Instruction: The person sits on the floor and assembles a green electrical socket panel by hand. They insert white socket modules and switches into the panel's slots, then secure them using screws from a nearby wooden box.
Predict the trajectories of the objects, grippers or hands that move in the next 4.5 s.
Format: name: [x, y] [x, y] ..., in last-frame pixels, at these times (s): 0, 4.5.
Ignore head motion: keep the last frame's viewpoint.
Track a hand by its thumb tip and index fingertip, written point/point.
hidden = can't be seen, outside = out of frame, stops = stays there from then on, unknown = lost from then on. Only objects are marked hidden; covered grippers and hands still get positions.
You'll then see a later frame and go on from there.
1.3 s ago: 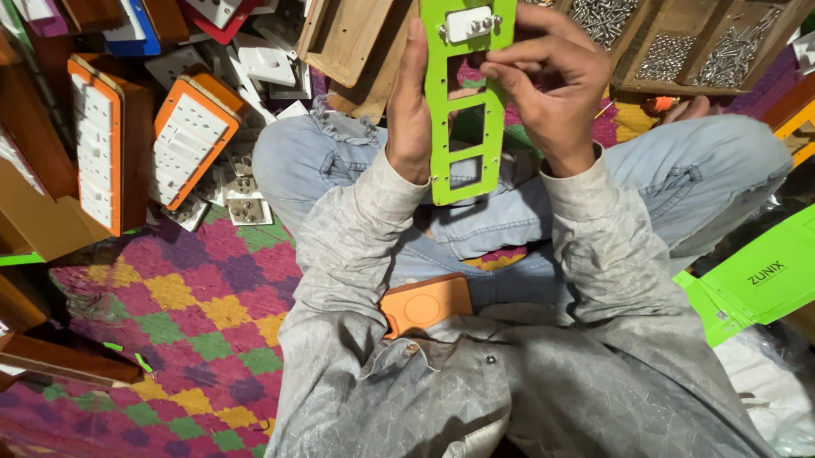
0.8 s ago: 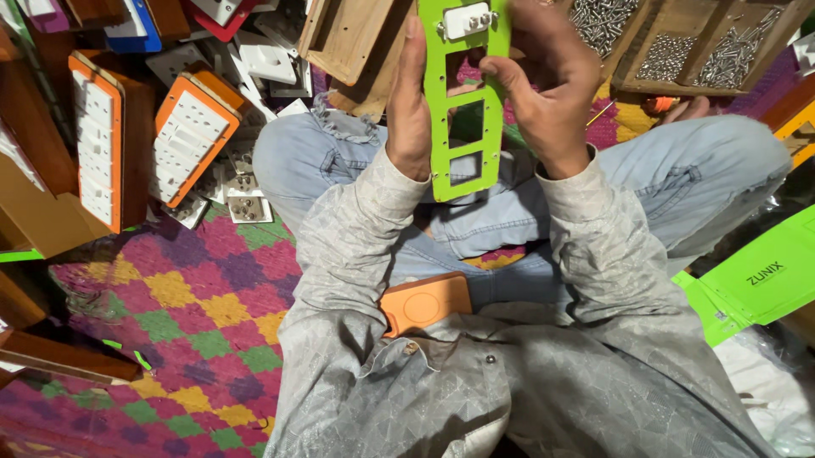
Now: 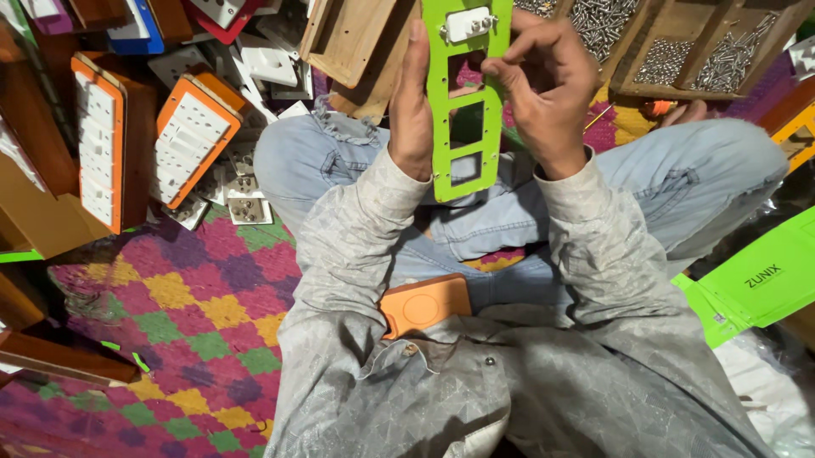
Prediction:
green socket panel: [466, 69] [500, 58]
left hand: [407, 33]/[468, 20] [488, 90]/[480, 58]
right hand: [484, 59]/[511, 31] [613, 21]/[603, 12]

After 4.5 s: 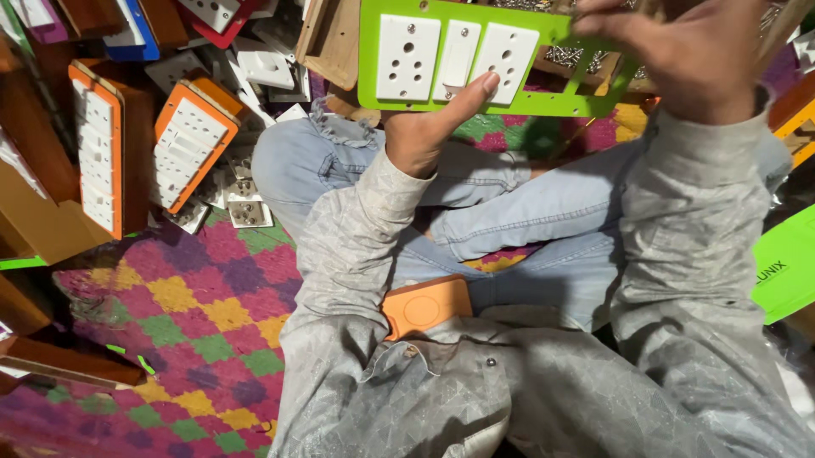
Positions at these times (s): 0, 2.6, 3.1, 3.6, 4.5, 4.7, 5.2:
green socket panel: [499, 59] [444, 37] [454, 31] [453, 27] [462, 31] stops
white socket module: [503, 64] [445, 13] [453, 16] [452, 12] [465, 17] stops
left hand: [487, 91]/[479, 58] [421, 27]/[445, 9] [379, 46]/[463, 0] [378, 35]/[466, 5] [409, 25]/[474, 13] stops

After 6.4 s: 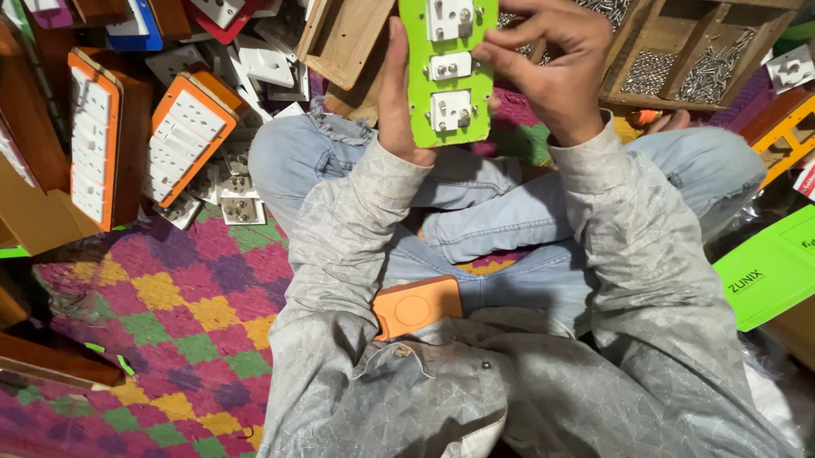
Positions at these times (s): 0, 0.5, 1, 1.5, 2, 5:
green socket panel: [450, 31] [445, 31] [445, 32] [451, 32] [450, 31] [454, 47]
white socket module: [450, 19] [446, 19] [446, 22] [454, 23] [453, 22] [455, 54]
left hand: [386, 28]/[472, 27] [382, 30]/[467, 20] [383, 31]/[461, 23] [390, 34]/[471, 28] [389, 34]/[470, 29] [455, 54]/[458, 25]

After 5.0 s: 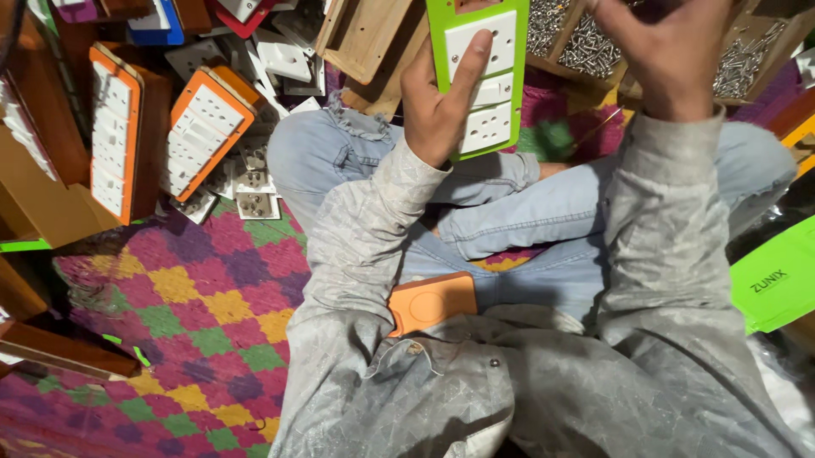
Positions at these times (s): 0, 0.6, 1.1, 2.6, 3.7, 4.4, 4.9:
green socket panel: [480, 38] [500, 42] [455, 29] [493, 23] [464, 18] [469, 16] [469, 10]
white socket module: [481, 46] [503, 51] [458, 29] [487, 33] [465, 0] stops
small metal screw: hidden [529, 56] [486, 20] hidden hidden hidden hidden
left hand: [482, 46]/[484, 16] [509, 63]/[505, 22] [454, 30]/[455, 1] [494, 72]/[474, 7] [413, 19]/outside stops

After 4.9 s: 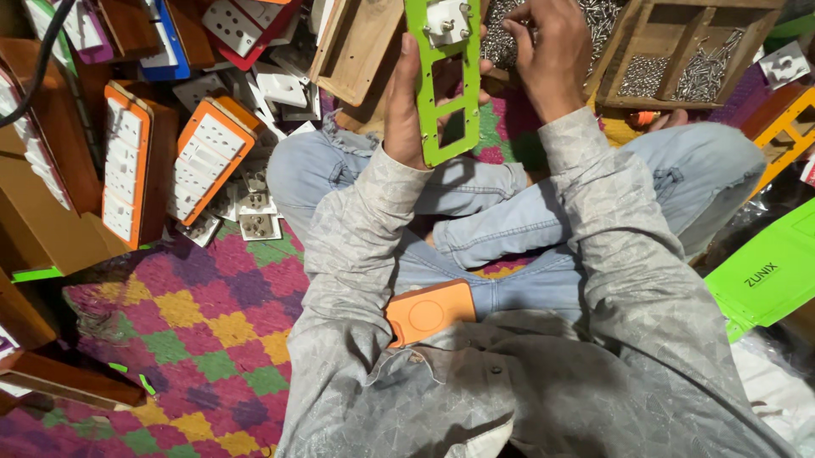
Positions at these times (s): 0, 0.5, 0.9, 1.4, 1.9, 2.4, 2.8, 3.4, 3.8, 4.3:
green socket panel: [446, 33] [446, 35] [457, 40] [463, 42] [473, 50] [456, 44] [457, 44] [449, 39] [446, 36] [454, 27]
white socket module: [447, 23] [448, 23] [460, 30] [467, 33] [478, 42] [457, 32] [458, 32] [449, 30] [447, 26] [455, 25]
left hand: [401, 42]/[461, 21] [402, 41]/[459, 22] [413, 44]/[467, 32] [420, 46]/[473, 42] [425, 51]/[480, 50] [404, 42]/[477, 40] [403, 42]/[476, 40] [397, 41]/[472, 39] [394, 41]/[465, 32] [407, 41]/[468, 31]
right hand: [512, 21]/[519, 18] [521, 15]/[525, 9] [494, 37]/[498, 22] [491, 38]/[495, 24] [494, 44]/[515, 35] [473, 61]/[492, 34] [473, 62]/[493, 35] [472, 72]/[481, 44] [470, 66]/[485, 44] [475, 61]/[495, 23]

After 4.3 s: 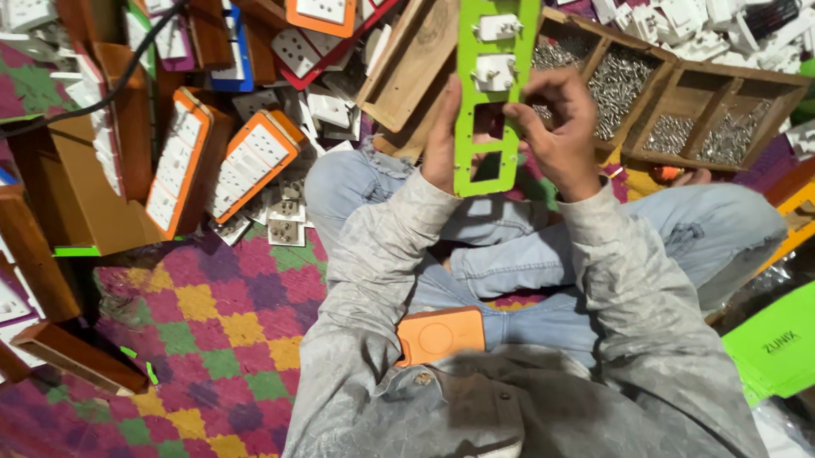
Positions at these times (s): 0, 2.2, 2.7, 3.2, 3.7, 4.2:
green socket panel: [493, 74] [481, 102] [484, 98] [486, 101] [477, 97] [481, 106]
white socket module: [494, 73] [478, 103] [484, 99] [486, 101] [473, 95] [482, 106]
left hand: [448, 82]/[505, 79] [487, 130]/[482, 112] [493, 125]/[486, 109] [499, 124]/[492, 110] [499, 122]/[493, 98] [510, 134]/[507, 113]

